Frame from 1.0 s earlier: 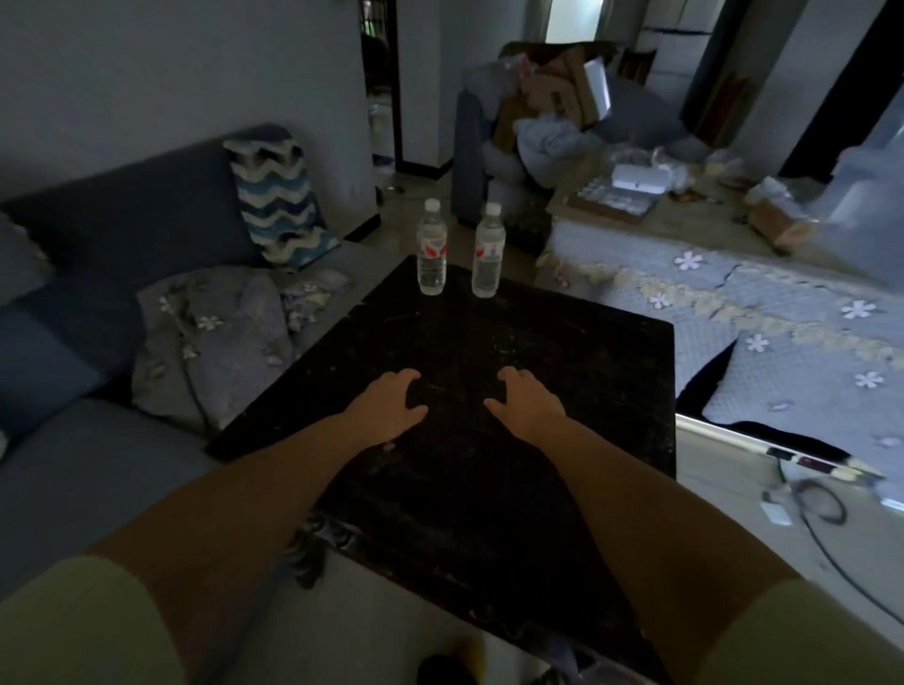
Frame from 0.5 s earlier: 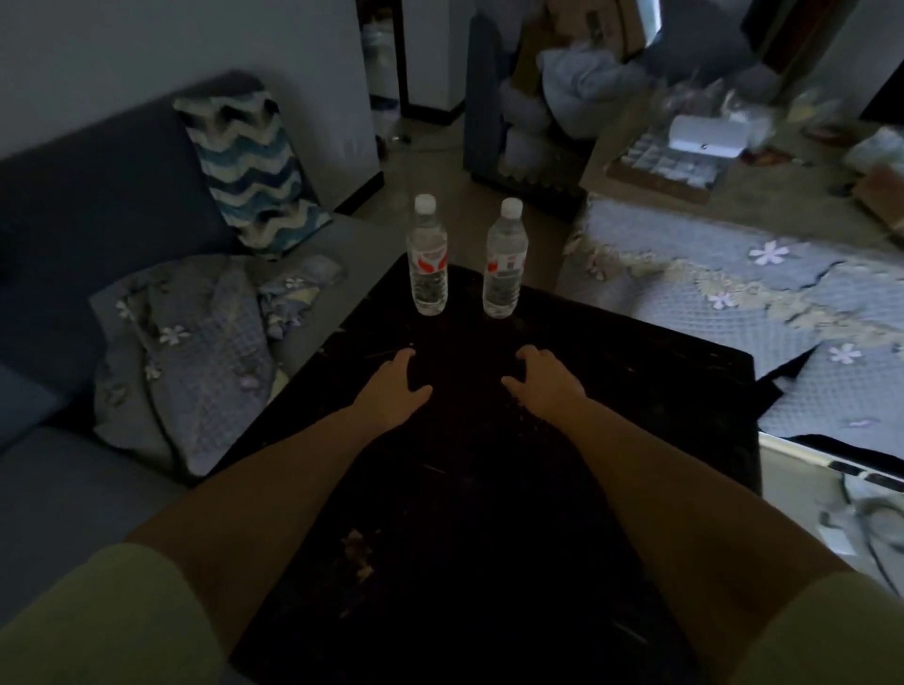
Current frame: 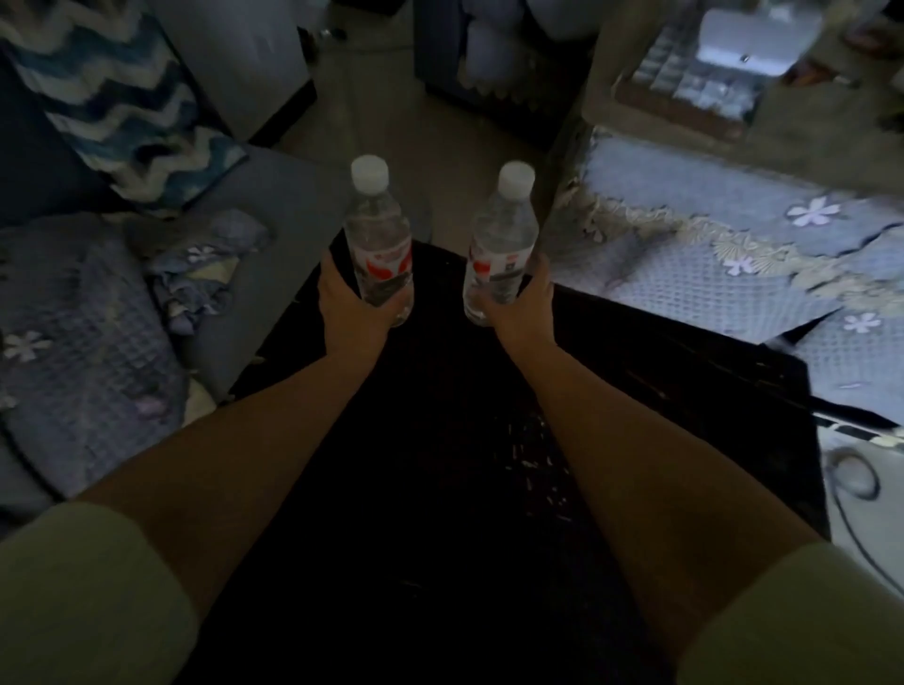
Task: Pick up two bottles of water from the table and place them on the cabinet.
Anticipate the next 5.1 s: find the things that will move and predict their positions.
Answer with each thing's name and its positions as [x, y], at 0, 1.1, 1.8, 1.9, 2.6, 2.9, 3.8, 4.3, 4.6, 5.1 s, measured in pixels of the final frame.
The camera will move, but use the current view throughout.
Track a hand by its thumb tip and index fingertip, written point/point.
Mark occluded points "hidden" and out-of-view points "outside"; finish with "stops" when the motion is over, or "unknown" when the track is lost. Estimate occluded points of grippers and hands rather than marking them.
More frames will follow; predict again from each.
clear water bottle with red label: [380, 251] [413, 394] [570, 562] [617, 586] outside hidden hidden hidden hidden hidden
clear water bottle with red label: [499, 253] [529, 402] outside outside hidden hidden hidden hidden hidden hidden
left hand: [408, 286]/[325, 252] [440, 417]/[400, 377] [609, 620]/[554, 525] [654, 654]/[602, 552] outside unknown
right hand: [468, 290]/[534, 257] [494, 407]/[537, 386] [716, 645]/[784, 614] outside/[859, 674] unknown

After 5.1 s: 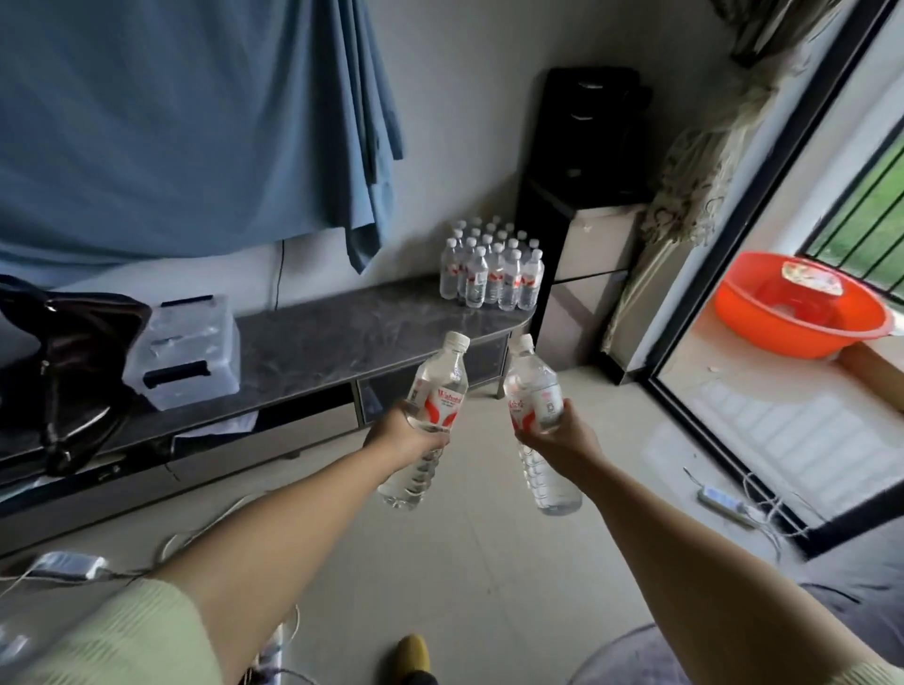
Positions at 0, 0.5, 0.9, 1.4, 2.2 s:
clear water bottle with red label: [429, 419] [454, 319] [471, 274] [458, 262] [459, 280]
clear water bottle with red label: [540, 424] [537, 329] [538, 279] [512, 264] [500, 290]
left hand: [454, 435]/[426, 415] [467, 336]/[452, 323] [488, 283]/[468, 282] [468, 266]/[452, 270] [466, 283]/[454, 277]
right hand: [516, 418]/[539, 413] [518, 329]/[536, 325] [522, 282]/[540, 277] [498, 268]/[514, 264] [487, 288]/[506, 292]

